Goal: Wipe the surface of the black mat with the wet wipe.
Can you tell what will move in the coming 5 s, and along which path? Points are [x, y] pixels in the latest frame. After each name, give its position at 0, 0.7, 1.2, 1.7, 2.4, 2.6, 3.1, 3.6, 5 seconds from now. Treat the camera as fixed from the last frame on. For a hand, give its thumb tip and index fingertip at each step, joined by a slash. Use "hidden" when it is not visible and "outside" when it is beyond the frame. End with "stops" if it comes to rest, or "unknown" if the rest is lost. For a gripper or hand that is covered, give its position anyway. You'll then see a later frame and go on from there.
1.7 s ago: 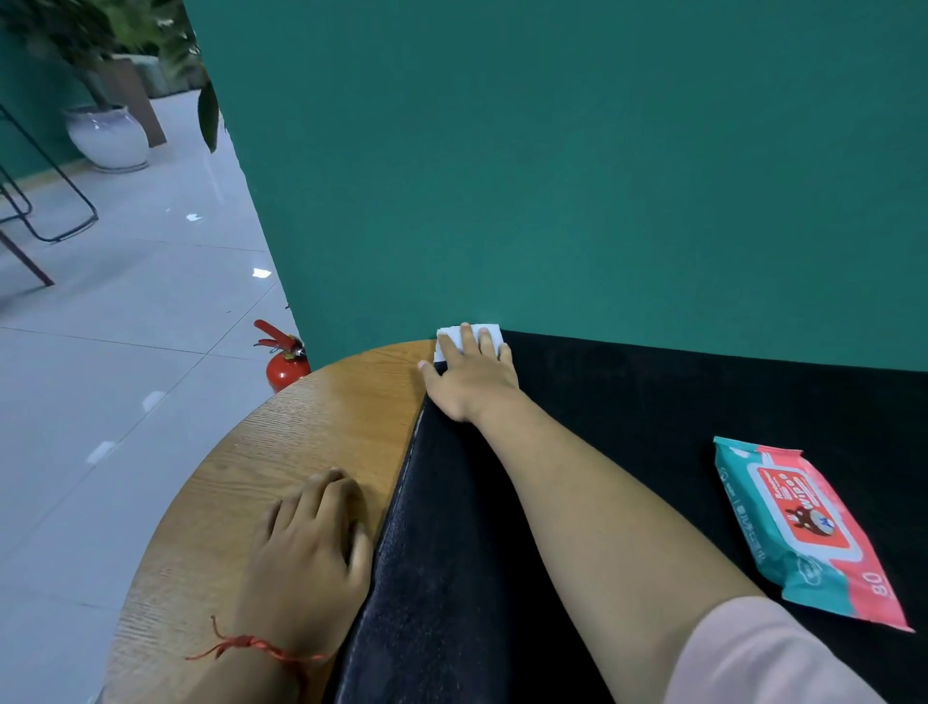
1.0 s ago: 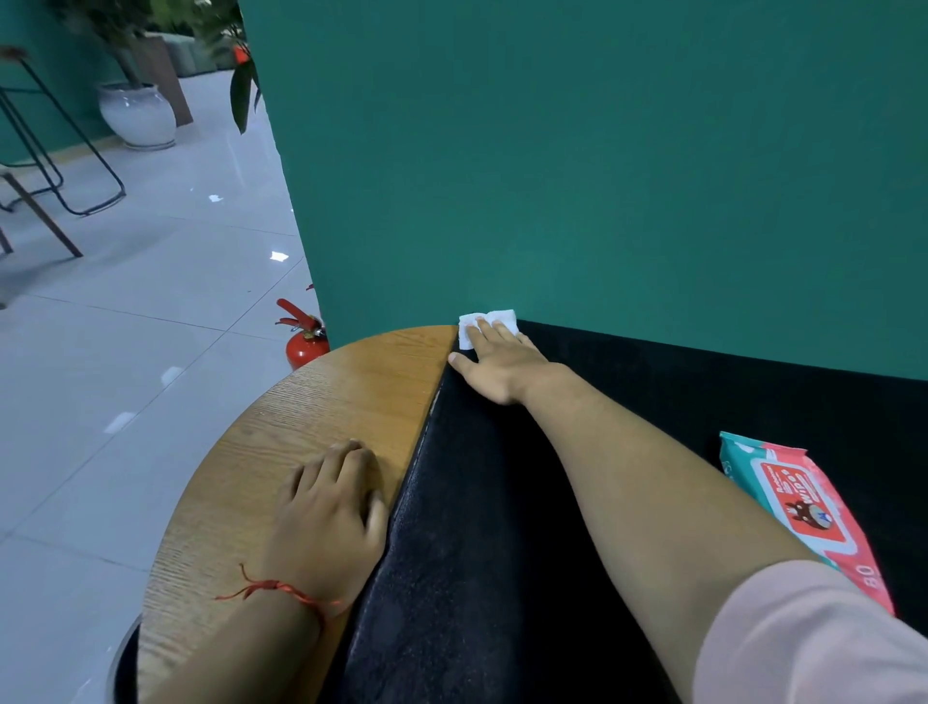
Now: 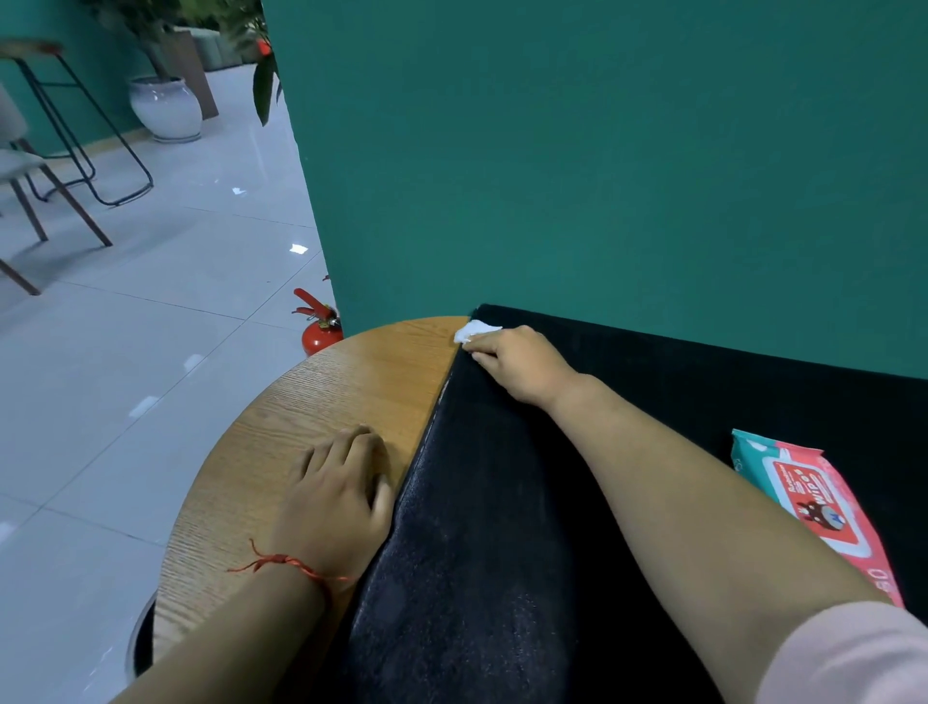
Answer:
white wet wipe: [476, 332] [450, 364] [484, 375] [498, 350] [472, 366] [482, 353] [488, 341] [478, 361] [497, 340]
right hand: [475, 355]/[461, 350] [466, 350]/[466, 370] [513, 354]/[497, 351] [526, 307]/[532, 326] [476, 364]/[465, 361] [487, 349]/[478, 353] [499, 330]/[495, 336] [484, 356]/[477, 360] [452, 358]/[487, 324]

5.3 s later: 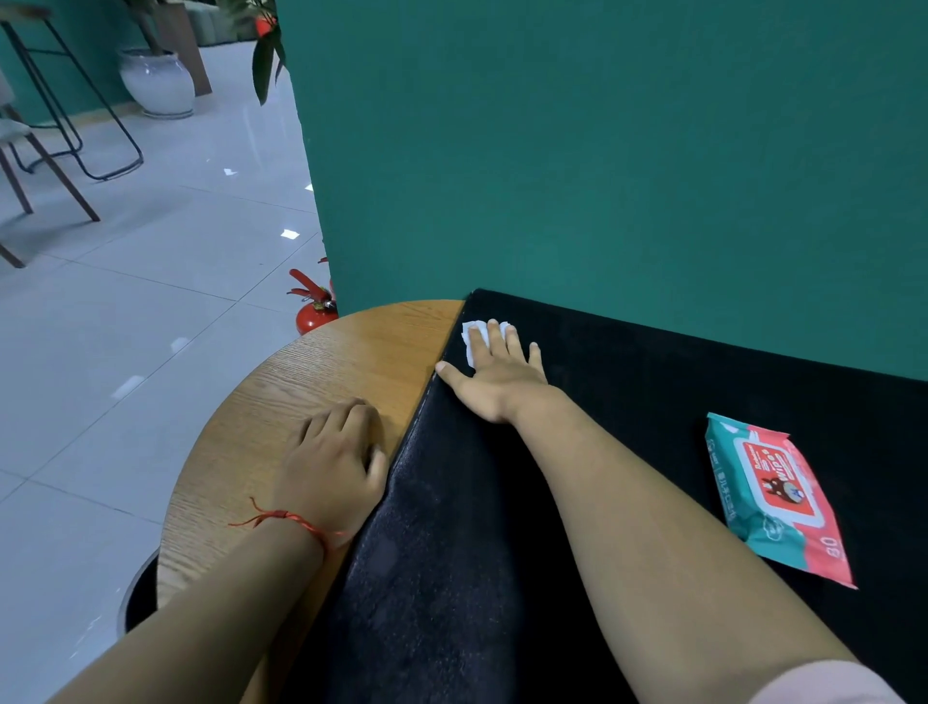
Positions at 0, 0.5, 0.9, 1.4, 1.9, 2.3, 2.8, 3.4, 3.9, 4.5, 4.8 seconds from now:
white wet wipe: [486, 341] [457, 374] [461, 336] [458, 358] [436, 410] [413, 477] [387, 572] [410, 462] [429, 454] [387, 572] [354, 643]
left hand: [377, 448]/[373, 422] [376, 448]/[373, 423] [375, 447]/[373, 420] [374, 448]/[373, 421] [366, 448]/[373, 427] [350, 487]/[369, 463] [336, 506]/[367, 482] [339, 505]/[365, 475] [337, 510]/[366, 477] [321, 513]/[366, 483] [324, 505]/[367, 479]
right hand: [441, 362]/[475, 324] [427, 409]/[442, 356] [442, 352]/[451, 321] [446, 385]/[446, 342] [421, 447]/[421, 391] [396, 536]/[398, 454] [366, 656]/[366, 542] [395, 505]/[396, 437] [399, 499]/[404, 431] [354, 662]/[355, 547] outside/[320, 617]

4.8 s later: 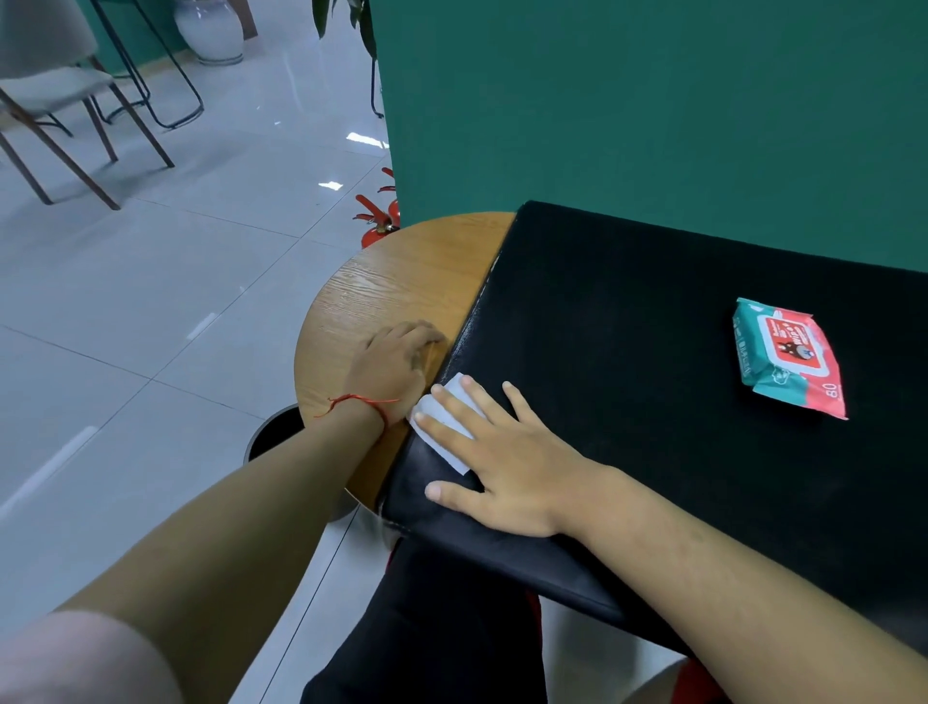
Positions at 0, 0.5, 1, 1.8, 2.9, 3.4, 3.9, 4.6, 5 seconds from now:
white wet wipe: [445, 421] [429, 479] [420, 507] [435, 512] [490, 530] [504, 449] [528, 372] [552, 373] [549, 380]
left hand: [410, 357]/[441, 341] [409, 358]/[443, 340] [407, 357]/[442, 340] [409, 358]/[441, 338] [409, 360]/[441, 341] [407, 362]/[441, 341] [409, 361]/[442, 341] [527, 346]/[566, 309] [524, 371]/[536, 364]
right hand: [431, 484]/[420, 407] [416, 566]/[406, 462] [410, 635]/[395, 512] [434, 574]/[433, 478] [503, 625]/[474, 517] [506, 507]/[484, 431] [533, 407]/[509, 355] [585, 418]/[564, 381] [631, 419]/[620, 389]

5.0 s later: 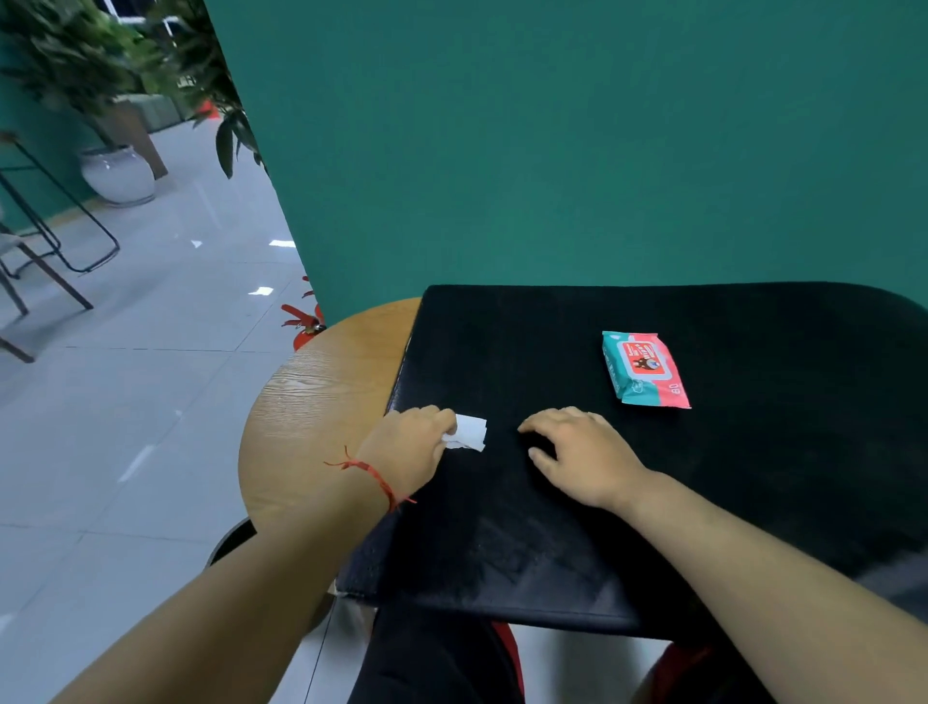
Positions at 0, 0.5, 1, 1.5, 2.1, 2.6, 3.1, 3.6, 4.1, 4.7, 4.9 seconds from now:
white wet wipe: [463, 433] [458, 432] [452, 428] [457, 412] [459, 379] [461, 353] [461, 329] [464, 310] [466, 294] stops
left hand: [440, 430]/[449, 422] [445, 451]/[454, 437] [493, 455]/[469, 411] [492, 440]/[475, 397] [492, 398]/[473, 364] [494, 370]/[471, 341] [492, 343]/[471, 319] [492, 321]/[475, 302] [493, 306]/[478, 286] [487, 305]/[473, 288] [489, 298]/[475, 284]
right hand: [533, 449]/[521, 426] [568, 434]/[563, 410] [566, 431]/[559, 407] [540, 411]/[541, 380] [533, 398]/[539, 366] [521, 383]/[536, 353] stops

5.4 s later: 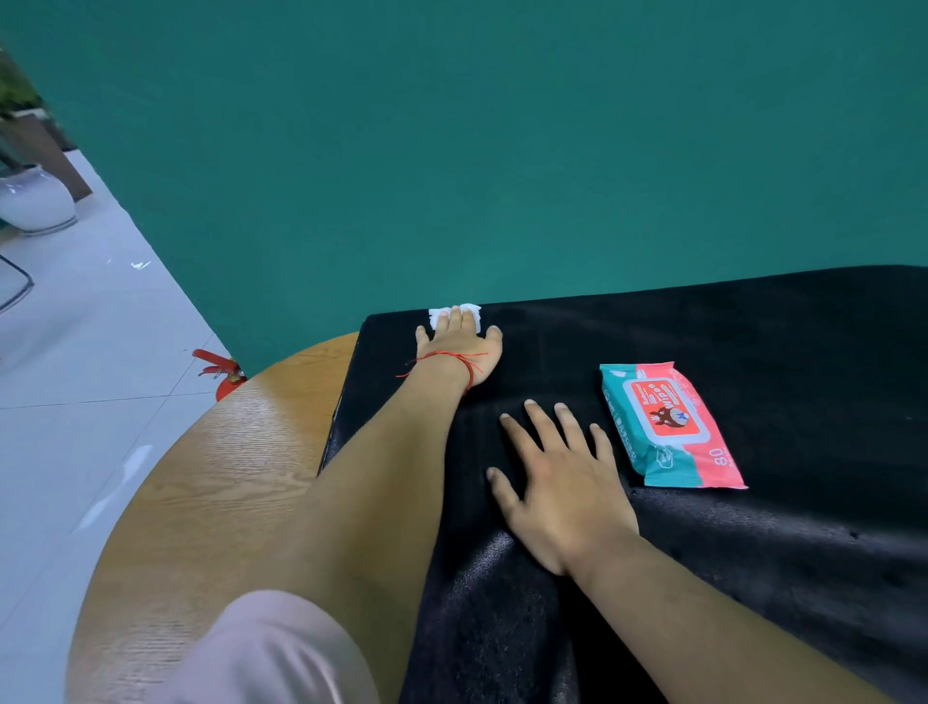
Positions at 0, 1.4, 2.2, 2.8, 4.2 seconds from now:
white wet wipe: [455, 319] [452, 372] [451, 420] [453, 471] [458, 695]
left hand: [491, 329]/[466, 308] [486, 393]/[465, 361] [485, 449]/[466, 406] [485, 504]/[468, 447] outside/[477, 646]
right hand: [495, 464]/[507, 409] [550, 491]/[543, 436] [579, 533]/[574, 460] stops

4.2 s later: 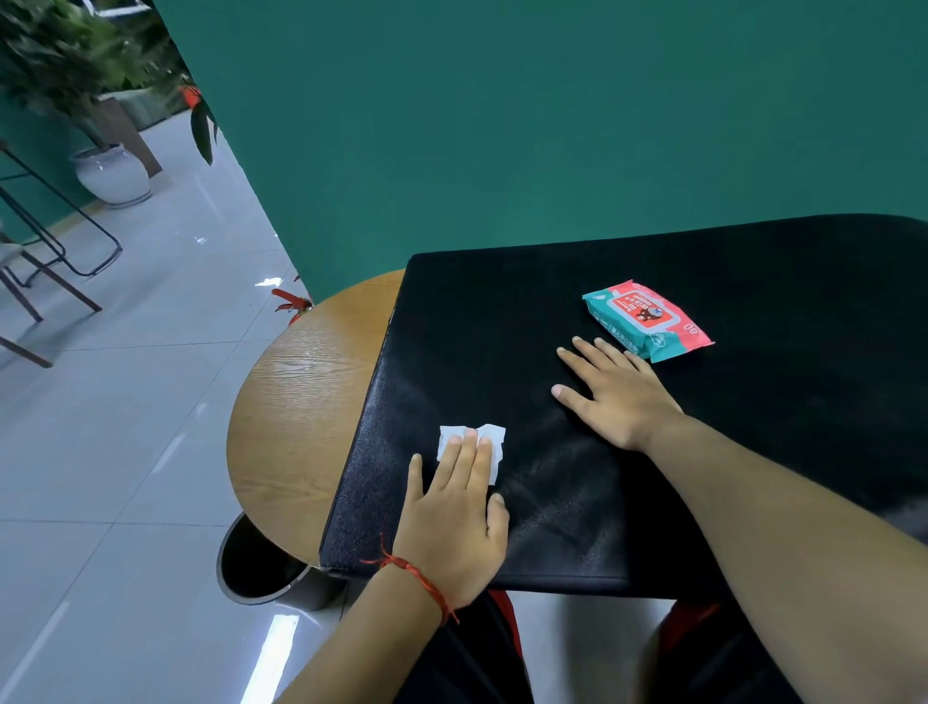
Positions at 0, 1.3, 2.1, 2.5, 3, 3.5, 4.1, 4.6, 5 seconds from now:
white wet wipe: [471, 451] [483, 550] [523, 529] [517, 471] [515, 424] [514, 386] [513, 346] [513, 319] [512, 302]
left hand: [495, 496]/[485, 435] [513, 646]/[499, 550] [560, 607]/[537, 523] [548, 525]/[530, 459] [543, 456]/[526, 403] [540, 412]/[523, 369] [535, 366]/[523, 332] [533, 335]/[522, 309] [530, 317]/[522, 294]
right hand: [559, 382]/[563, 344] [557, 385]/[564, 347] [559, 383]/[564, 346] [558, 382]/[564, 346] [560, 379]/[565, 346] [563, 377]/[564, 345] [568, 374]/[565, 342] [557, 358]/[561, 342] [551, 353]/[557, 318]

